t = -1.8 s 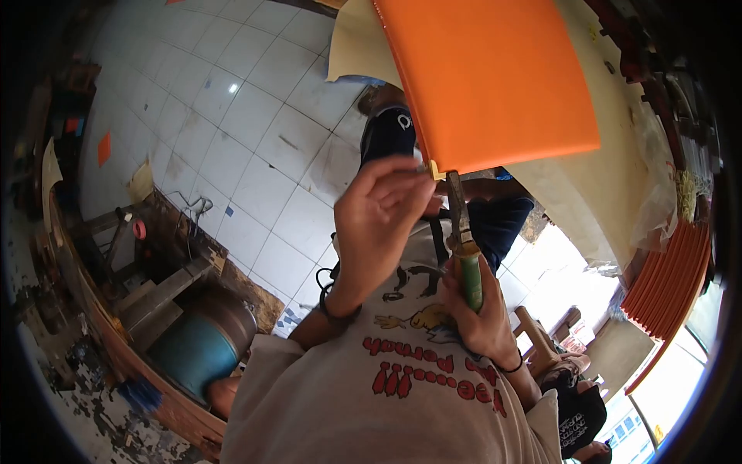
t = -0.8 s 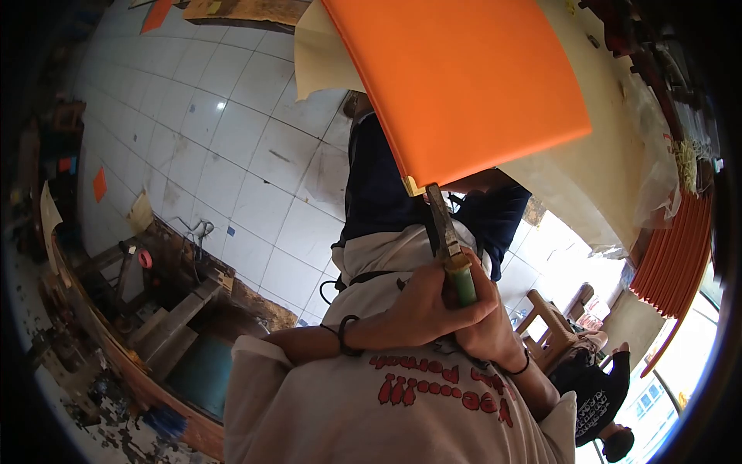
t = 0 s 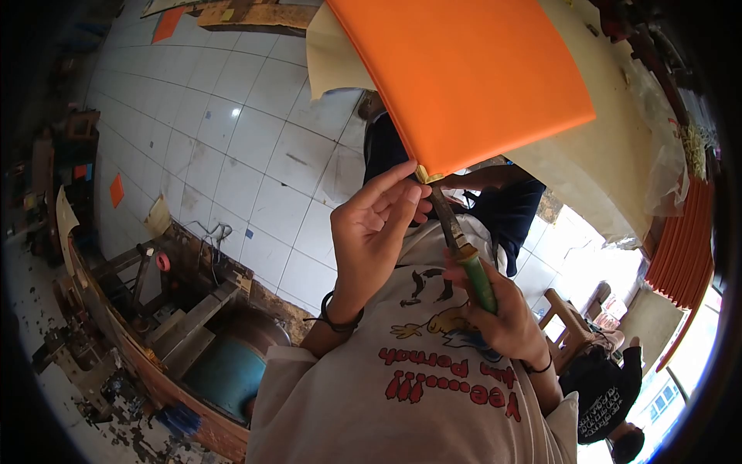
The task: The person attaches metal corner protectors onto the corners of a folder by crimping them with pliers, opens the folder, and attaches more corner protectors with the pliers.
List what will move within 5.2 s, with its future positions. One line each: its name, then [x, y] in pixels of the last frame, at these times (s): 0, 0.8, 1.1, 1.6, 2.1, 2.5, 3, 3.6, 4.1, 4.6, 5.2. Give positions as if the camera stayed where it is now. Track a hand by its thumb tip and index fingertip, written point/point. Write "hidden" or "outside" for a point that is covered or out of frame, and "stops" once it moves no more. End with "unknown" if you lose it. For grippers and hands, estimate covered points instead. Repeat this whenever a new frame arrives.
orange folder: [464, 70] [486, 49] [484, 41] [494, 52] [537, 61] [550, 62] [564, 68] [558, 56] [546, 49] [512, 50] [492, 54]
green and yellow handled pliers: [461, 246] [537, 244] [532, 246] [624, 214] [633, 155] stops
gold metal corner protector: [424, 176] [484, 183] [475, 183] [490, 196] [525, 209] [527, 210] [526, 211] [538, 201] [541, 190] [535, 179] [536, 188]
left hand: [415, 191]/[413, 158] [465, 206]/[477, 161] [467, 181]/[471, 154] [494, 195]/[495, 177] [538, 196]/[537, 190] [540, 190]/[540, 191] [547, 183]/[547, 194] [555, 178]/[554, 190] [514, 109]/[512, 138] [500, 142]/[506, 155] [535, 164]/[536, 177]
right hand: [470, 314]/[452, 265] [520, 306]/[521, 251] [521, 306]/[521, 250] [606, 246]/[615, 215] [626, 175]/[639, 168] [624, 185]/[641, 176] [542, 214]/[560, 194] [567, 203]/[571, 182] [582, 192]/[575, 164] [565, 187]/[551, 179] [620, 201]/[630, 191]

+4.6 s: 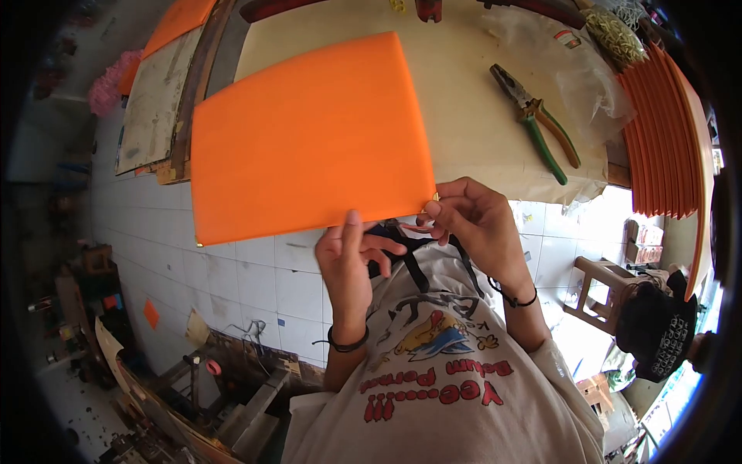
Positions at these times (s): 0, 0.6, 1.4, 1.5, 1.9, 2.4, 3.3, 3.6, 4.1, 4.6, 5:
orange folder: [311, 139] [308, 147] [313, 144] [314, 145] [308, 146] stops
green and yellow handled pliers: [532, 113] [532, 113] [487, 232] [481, 239] [480, 231] [480, 225] stops
gold metal corner protector: [435, 200] [433, 207] [450, 166] [450, 161] stops
left hand: [346, 209]/[374, 207] [393, 204]/[414, 206] [414, 172]/[431, 169] [414, 166]/[432, 163] [416, 164]/[432, 154] stops
right hand: [434, 204]/[430, 201] [514, 176]/[521, 158] [483, 276]/[467, 267] [472, 289]/[457, 262] [474, 282]/[458, 250] [471, 279]/[458, 243] [473, 275]/[459, 245] [475, 275]/[460, 237] [480, 281]/[462, 238] [480, 268]/[465, 245] [461, 262]/[458, 249]

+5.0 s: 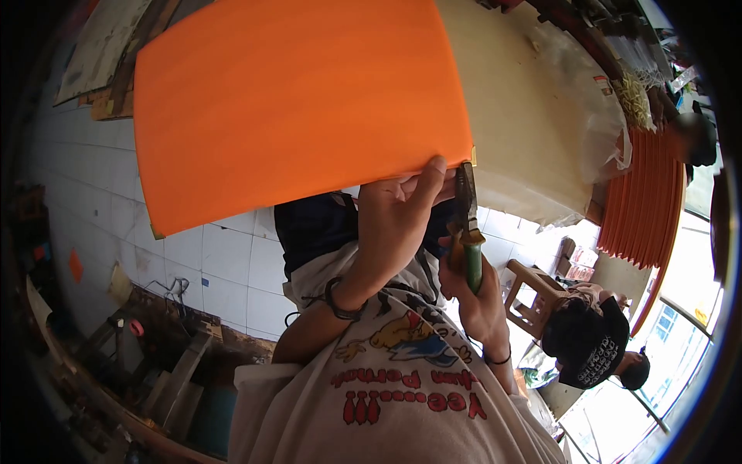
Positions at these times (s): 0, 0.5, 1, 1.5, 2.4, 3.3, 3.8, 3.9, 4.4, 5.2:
orange folder: [301, 99] [304, 103] [299, 95] [315, 94] [315, 94] [312, 97] [311, 94] [311, 94] [311, 94] [319, 90]
green and yellow handled pliers: [470, 232] [471, 234] [471, 230] [464, 231] [462, 228] [491, 238] [486, 233] [490, 233] [492, 235] [497, 242]
left hand: [436, 158]/[449, 148] [437, 160]/[449, 150] [439, 158]/[451, 150] [490, 293]/[479, 251] [484, 275]/[474, 239] [439, 180]/[449, 163] [447, 195]/[448, 172] [440, 203]/[439, 173] [424, 210]/[442, 167] [409, 221]/[463, 160]
right hand: [448, 270]/[444, 253] [450, 280]/[444, 251] [453, 272]/[448, 255] [455, 278]/[454, 257] [442, 268]/[442, 246] [473, 295]/[467, 250] [469, 289]/[461, 242] [473, 287]/[469, 237] [475, 286]/[469, 246] unknown

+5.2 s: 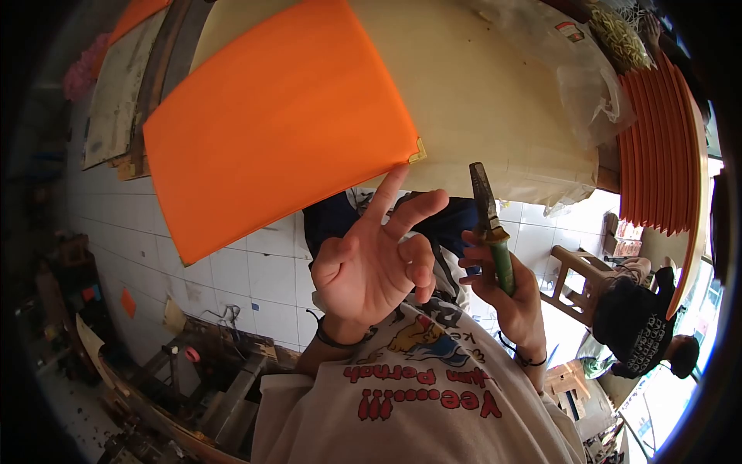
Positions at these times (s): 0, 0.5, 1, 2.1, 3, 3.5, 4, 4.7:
orange folder: [278, 130] [274, 130] [277, 129] [259, 128] [274, 138] [271, 142] stops
green and yellow handled pliers: [478, 234] [482, 237] [480, 200] [458, 110] [458, 246] [452, 242] stops
gold metal corner protector: [420, 152] [420, 148] [418, 150] [416, 136] [419, 166] stops
left hand: [338, 229]/[403, 160] [358, 170]/[413, 152] [362, 221]/[369, 180] [357, 198]/[382, 159] [367, 162]/[387, 154] [367, 165]/[386, 152] stops

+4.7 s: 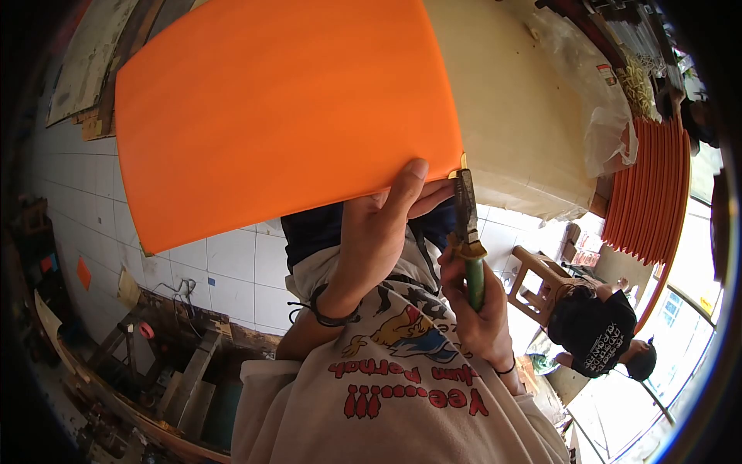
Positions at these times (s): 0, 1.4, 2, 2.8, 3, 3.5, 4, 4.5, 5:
orange folder: [284, 110] [291, 106] [291, 106] [288, 97] [286, 99] [272, 63] [266, 57] [267, 61] [249, 58]
green and yellow handled pliers: [470, 244] [462, 241] [468, 239] [540, 222] [541, 157] [532, 97] stops
gold metal corner protector: [461, 166] [453, 166] [453, 166] [444, 175] [445, 172] [433, 141] [429, 142] [429, 145] hidden
left hand: [420, 162]/[431, 144] [480, 286]/[474, 254] [454, 263]/[443, 212] [431, 187]/[446, 142] [436, 185]/[457, 145] [420, 158]/[454, 114] [388, 158]/[390, 68] [381, 153]/[391, 70] [382, 106]/[405, 48]
right hand: [459, 290]/[446, 263] [435, 279]/[438, 256] [454, 279]/[459, 233] [524, 259]/[549, 212] [540, 190]/[564, 152] [530, 120]/[554, 92] [444, 161]/[455, 143] [428, 159]/[448, 139] [469, 119]/[496, 95]

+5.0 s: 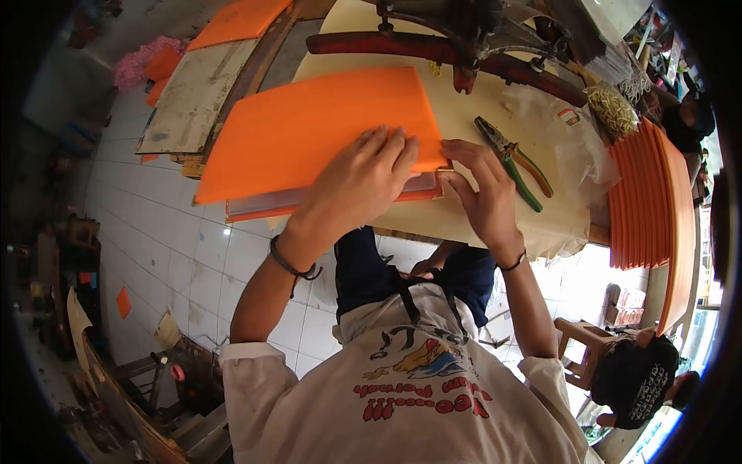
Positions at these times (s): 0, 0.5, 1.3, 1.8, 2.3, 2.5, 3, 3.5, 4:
orange folder: [327, 145] [316, 99] [328, 72] [324, 76] [308, 94] [302, 103] [309, 104] stops
left hand: [399, 173]/[406, 140] [413, 26]/[397, 10] [410, 1]/outside outside [224, 19]/outside [158, 57]/[143, 38] [169, 49]/[164, 38] [160, 39]/[172, 36] [157, 44]/[180, 32]
right hand: [442, 172]/[452, 155] [465, 29]/[460, 19] outside outside [471, 1]/outside outside outside outside outside

